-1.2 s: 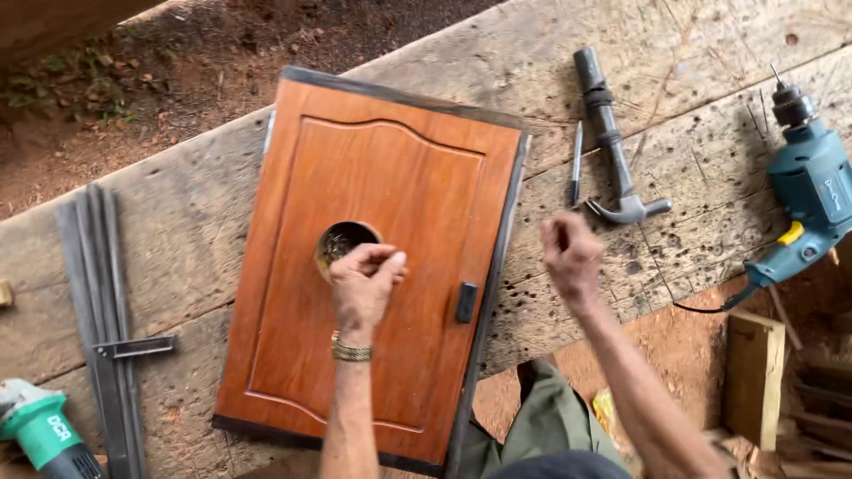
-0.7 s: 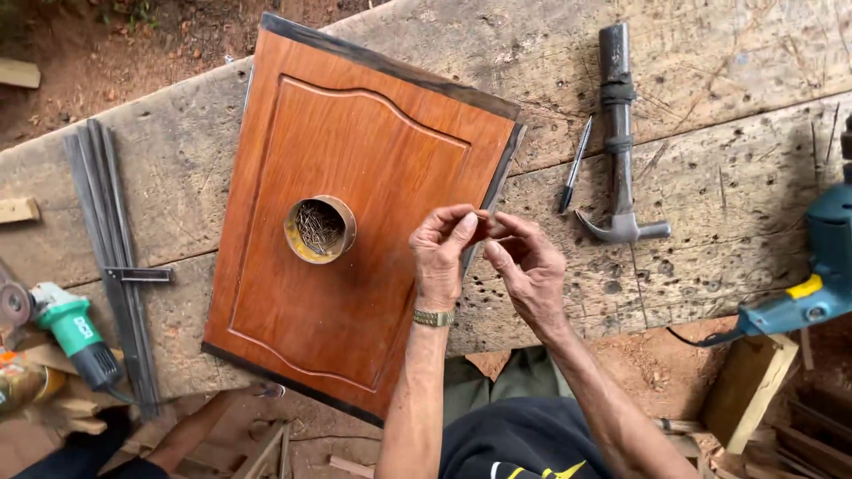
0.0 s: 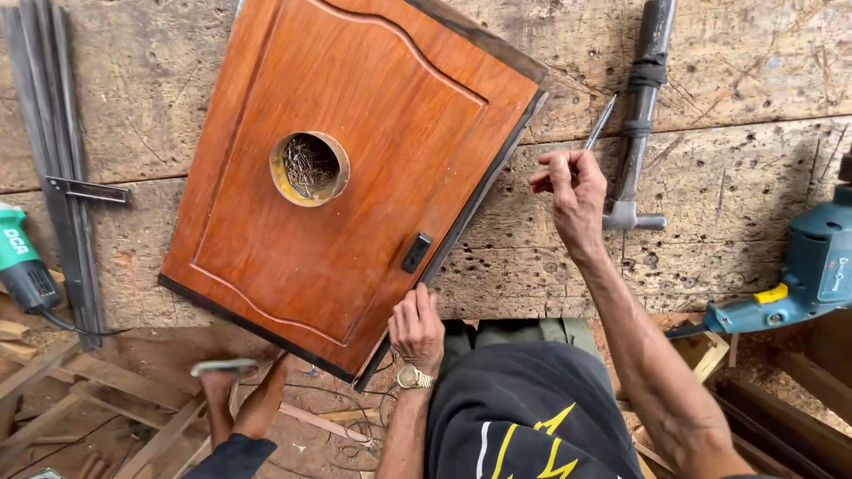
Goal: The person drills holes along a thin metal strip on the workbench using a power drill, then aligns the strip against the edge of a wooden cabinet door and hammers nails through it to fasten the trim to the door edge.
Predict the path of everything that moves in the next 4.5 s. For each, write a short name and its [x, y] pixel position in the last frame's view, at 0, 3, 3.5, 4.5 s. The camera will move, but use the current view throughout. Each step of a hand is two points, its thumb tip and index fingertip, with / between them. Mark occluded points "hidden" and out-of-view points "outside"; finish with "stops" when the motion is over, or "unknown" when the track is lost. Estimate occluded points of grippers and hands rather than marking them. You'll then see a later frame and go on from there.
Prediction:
thin metal trim strip: [455, 234] [449, 221] [462, 229] [500, 219]
left hand: [432, 295]/[422, 284] [364, 358]/[360, 363] [384, 376]/[383, 379] [395, 366]/[402, 363]

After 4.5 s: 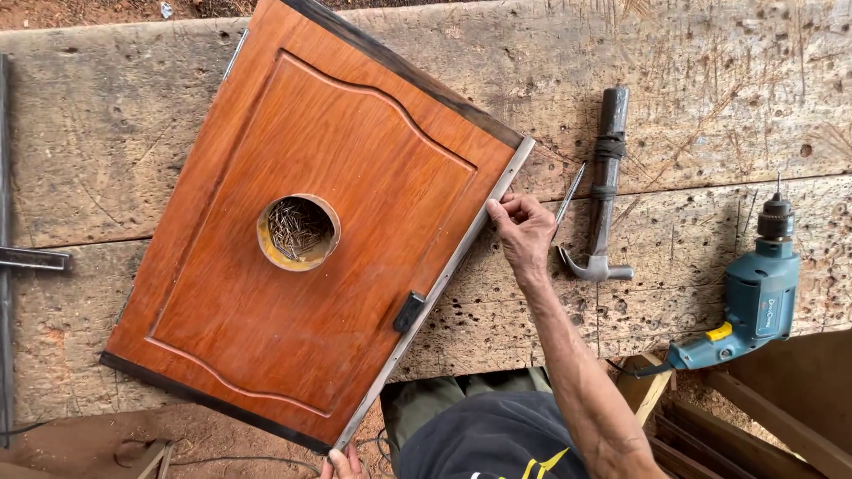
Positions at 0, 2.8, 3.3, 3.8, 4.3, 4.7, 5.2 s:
thin metal trim strip: [437, 290] [460, 267] [499, 202] [502, 187] [504, 181] [501, 185] [504, 179]
left hand: [331, 445]/[338, 438] [384, 374]/[354, 360] [493, 219]/[492, 202] [489, 208]/[485, 209] [489, 203]/[488, 202] stops
right hand: [491, 203]/[498, 212] [501, 200]/[509, 209] [501, 194]/[509, 203] [535, 170]/[536, 172] [527, 160]/[530, 165] [515, 159]/[521, 167] [629, 197]/[597, 179]

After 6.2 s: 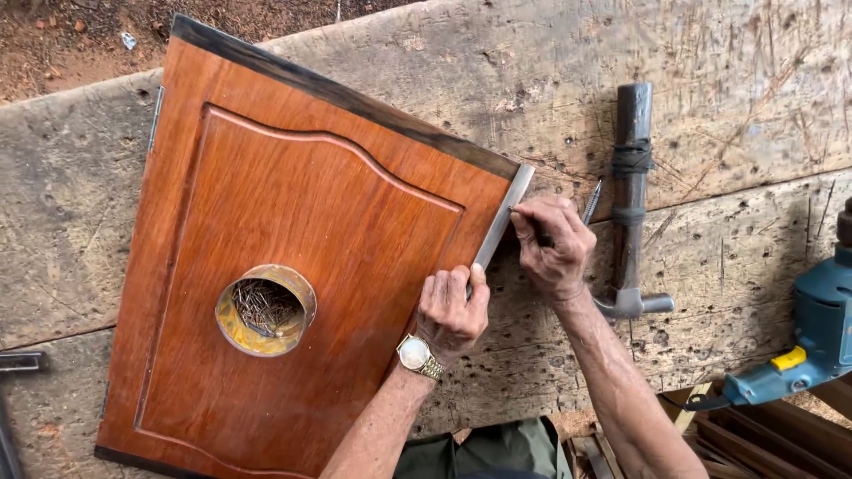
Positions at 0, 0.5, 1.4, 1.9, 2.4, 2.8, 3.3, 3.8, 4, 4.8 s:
thin metal trim strip: [490, 243] [491, 238] [498, 229] [497, 237] [497, 227] [444, 307] [434, 331] [436, 331] [440, 330] [440, 340]
left hand: [476, 267]/[472, 268] [478, 265]/[474, 260] [481, 264]/[480, 259] [486, 266]/[481, 259] [482, 280]/[481, 263] [410, 335]/[388, 324] [274, 303]/[271, 305] [363, 351]/[362, 344] [417, 336]/[412, 316] [446, 342]/[446, 330]
right hand: [512, 209]/[523, 204] [514, 203]/[525, 200] [569, 194]/[589, 162] [600, 263]/[597, 230] [492, 239]/[495, 239] [475, 231]/[482, 237] [481, 231]/[487, 238] [483, 231]/[490, 241] stops

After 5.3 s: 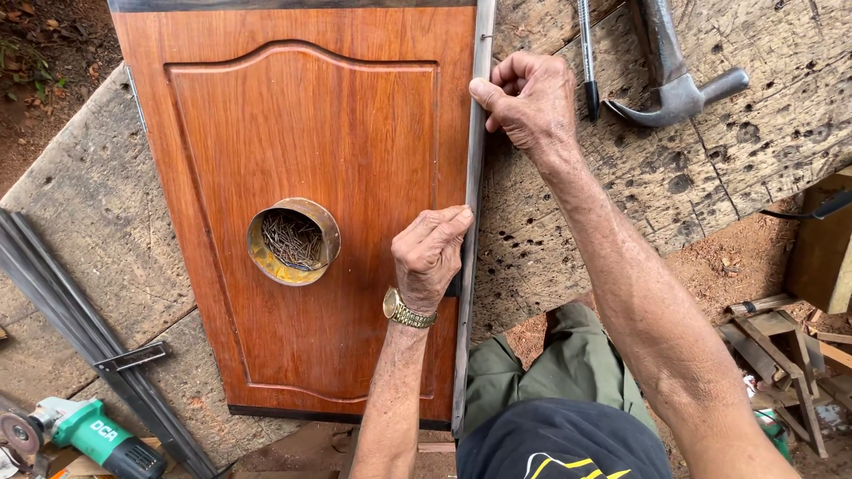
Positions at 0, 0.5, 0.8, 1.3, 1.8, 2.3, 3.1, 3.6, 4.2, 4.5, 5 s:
thin metal trim strip: [470, 226] [473, 199] [477, 193] [461, 215] [451, 228] [453, 224] [456, 230] [462, 216] [460, 226] stops
left hand: [466, 221]/[469, 211] [473, 221]/[478, 211] [478, 221]/[466, 212] [481, 253]/[442, 241] [441, 302]/[426, 300] [453, 301]/[431, 300] [459, 240]/[464, 166] [469, 186]/[474, 170] [453, 179]/[473, 176] stops
right hand: [476, 84]/[488, 93] [478, 82]/[489, 91] [479, 84]/[491, 92] [475, 84]/[484, 90] [465, 89]/[476, 96] [468, 86]/[478, 92] [471, 72]/[480, 81] [472, 79]/[486, 86] [502, 91]/[512, 92] [458, 263]/[473, 247] [461, 259]/[470, 255]

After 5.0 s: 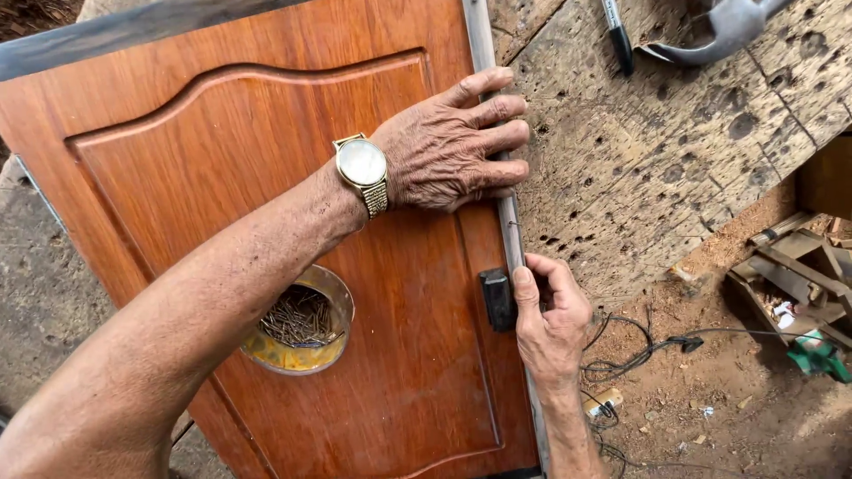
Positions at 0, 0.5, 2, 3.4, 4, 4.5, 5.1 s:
thin metal trim strip: [510, 229] [508, 226] [510, 235] [516, 244] [515, 243] [507, 232] [521, 243]
claw hammer: [729, 24] [729, 24] [729, 24] [729, 24] [729, 24] [729, 24] outside
left hand: [489, 183]/[515, 170] [489, 192]/[511, 171] [501, 177]/[494, 170] [513, 195]/[505, 181] [512, 201]/[505, 185] [508, 205]/[511, 191] [509, 211]/[515, 196]
right hand: [519, 270]/[526, 261] [518, 271]/[525, 262] [572, 473]/[551, 453] unknown

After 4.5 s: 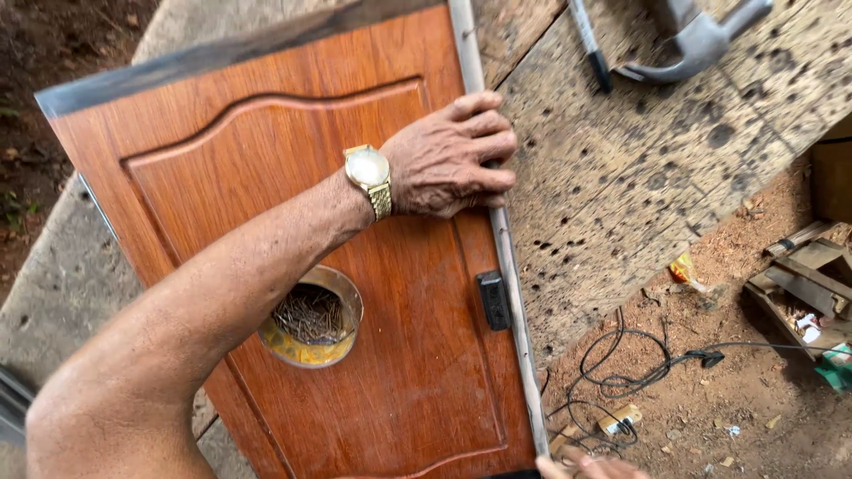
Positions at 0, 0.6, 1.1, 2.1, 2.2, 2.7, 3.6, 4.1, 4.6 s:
claw hammer: [695, 35] outside [684, 330] [572, 331] [571, 328] [584, 359] [568, 329] [563, 339] [615, 368]
right hand: [573, 466]/[560, 444] outside [646, 339]/[661, 318] [564, 351]/[605, 299] [564, 358]/[608, 306] [569, 386]/[614, 335] [560, 358]/[607, 308] [557, 368]/[599, 318] [591, 394]/[644, 353]

